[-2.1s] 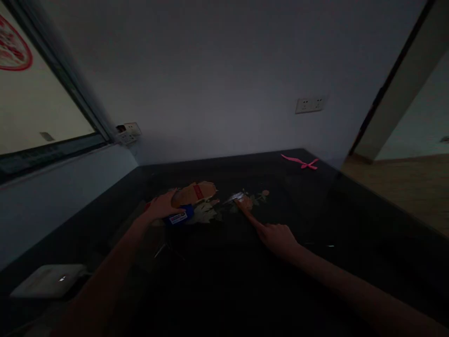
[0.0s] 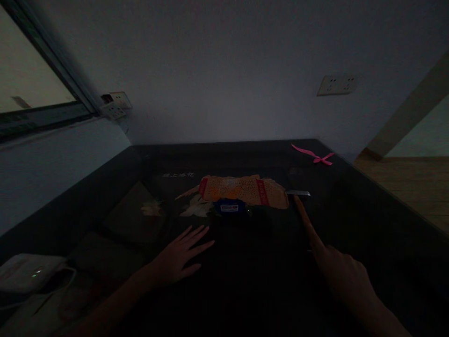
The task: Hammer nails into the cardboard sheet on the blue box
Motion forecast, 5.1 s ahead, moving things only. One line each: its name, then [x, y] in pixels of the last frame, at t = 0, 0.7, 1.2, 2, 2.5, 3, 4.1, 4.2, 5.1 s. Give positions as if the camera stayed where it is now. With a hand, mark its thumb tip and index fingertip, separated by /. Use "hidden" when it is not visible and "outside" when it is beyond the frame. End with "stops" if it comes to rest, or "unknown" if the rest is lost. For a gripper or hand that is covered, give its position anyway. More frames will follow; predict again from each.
printed brown cardboard sheet: [242, 190] [242, 190] [242, 190] [259, 193] [266, 200] [264, 203] [259, 203] stops
blue box: [231, 208] [231, 208] [231, 208] [244, 214] [249, 221] [248, 226] stops
left hand: [198, 264]/[213, 242] [244, 277]/[266, 260] [233, 223]/[246, 206] [249, 208]/[255, 180] [257, 218]/[261, 185] [256, 223]/[259, 187] [244, 276]/[256, 252] [245, 280]/[259, 257] [224, 248]/[226, 247]
right hand: [317, 258]/[307, 224] [315, 250]/[308, 226] [313, 247]/[308, 226] [312, 243]/[305, 227] [320, 251]/[312, 230] [316, 247]/[311, 229] stops

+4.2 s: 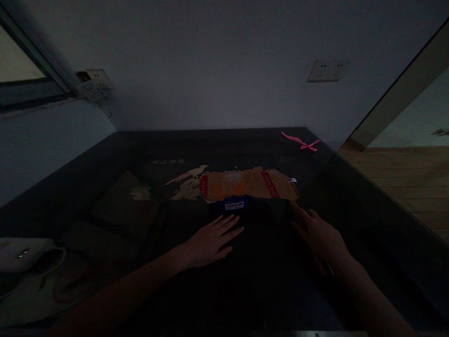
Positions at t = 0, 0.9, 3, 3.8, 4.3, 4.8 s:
wooden-handled hammer: [296, 208] [296, 208] [316, 188] [248, 167] [238, 171] [243, 163]
left hand: [232, 250]/[245, 230] [213, 225]/[215, 224] [220, 175]/[222, 173] stops
right hand: [295, 220]/[292, 207] [295, 220]/[293, 208] [318, 203]/[316, 189] [252, 190]/[249, 172] [242, 191]/[237, 174] [245, 189]/[240, 171]

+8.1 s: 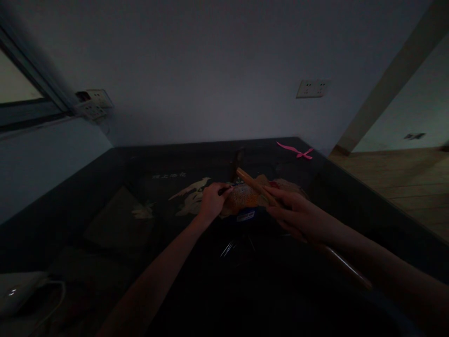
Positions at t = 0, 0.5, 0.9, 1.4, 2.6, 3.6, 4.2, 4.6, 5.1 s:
wooden-handled hammer: [255, 186] [254, 194] [254, 194] [281, 201] [300, 199] [294, 200] [293, 202] [276, 180] [260, 186]
left hand: [230, 190]/[232, 189] [229, 191]/[230, 188] [230, 191]/[231, 188] [230, 190]/[232, 190] [258, 237]/[255, 240] [234, 183]/[237, 180] [234, 188]/[236, 186] stops
right hand: [264, 211]/[253, 192] [264, 215]/[253, 196] [263, 216]/[253, 195] [286, 223]/[279, 204] [303, 220]/[294, 201] [298, 221]/[288, 206] [294, 222]/[288, 204] [281, 204]/[268, 183] [268, 205]/[254, 188]

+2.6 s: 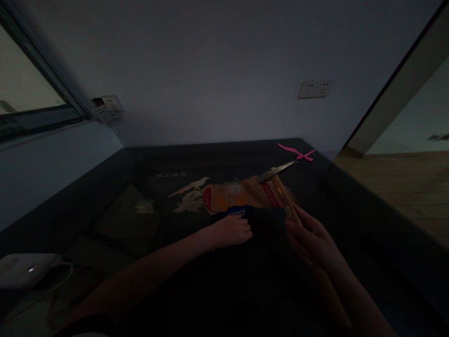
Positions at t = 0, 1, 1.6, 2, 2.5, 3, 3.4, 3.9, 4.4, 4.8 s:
wooden-handled hammer: [286, 199] [281, 200] [279, 202] [258, 180] [244, 185] [246, 188] [244, 188] [246, 183] [246, 187] [244, 190]
left hand: [247, 235]/[244, 238] [225, 183]/[228, 180] [225, 187]/[228, 185] stops
right hand: [285, 219]/[282, 202] [280, 221]/[276, 206] [277, 221]/[276, 205] [259, 202]/[253, 183] [248, 204]/[240, 188] [250, 207]/[244, 190] [250, 209]/[245, 190] [250, 206]/[246, 187] [253, 208]/[247, 190] [252, 209]/[245, 191]

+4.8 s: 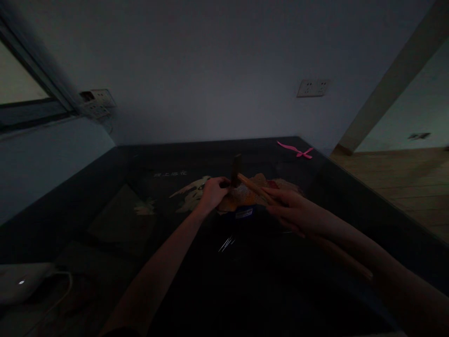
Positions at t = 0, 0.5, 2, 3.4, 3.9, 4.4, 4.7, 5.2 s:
wooden-handled hammer: [255, 188] [259, 186] [259, 188] [301, 193] [304, 194] [306, 194] stops
left hand: [231, 188]/[233, 185] [233, 187]/[234, 185] [232, 187]/[233, 185] [233, 189]/[235, 185] [226, 234]/[229, 230] [236, 218]/[228, 198] [237, 223]/[228, 201] [239, 266]/[246, 238]
right hand: [267, 208]/[256, 190] [267, 207]/[258, 188] [268, 208]/[258, 190] [306, 215]/[298, 198] [308, 216]/[296, 198] [309, 215]/[298, 195] stops

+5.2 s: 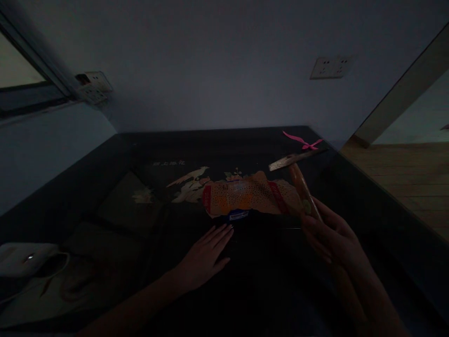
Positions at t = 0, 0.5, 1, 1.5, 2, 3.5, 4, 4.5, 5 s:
wooden-handled hammer: [302, 189] [301, 192] [299, 190] [297, 192] [295, 191] [262, 180] [263, 182] [254, 193] [259, 189]
thin steel nail: hidden [230, 235] [230, 235] [230, 235] [231, 178] [234, 185] stops
left hand: [227, 259]/[236, 233] [225, 260]/[232, 246] [227, 255]/[230, 251] [228, 256]/[231, 257] [229, 181]/[231, 179] [233, 187]/[235, 185] stops
right hand: [303, 215]/[297, 195] [301, 216]/[293, 195] [302, 216]/[293, 194] [300, 217]/[292, 196] [297, 216]/[290, 196] [269, 212]/[259, 185] [269, 217]/[261, 185] [267, 221]/[258, 191] [268, 217]/[261, 190]

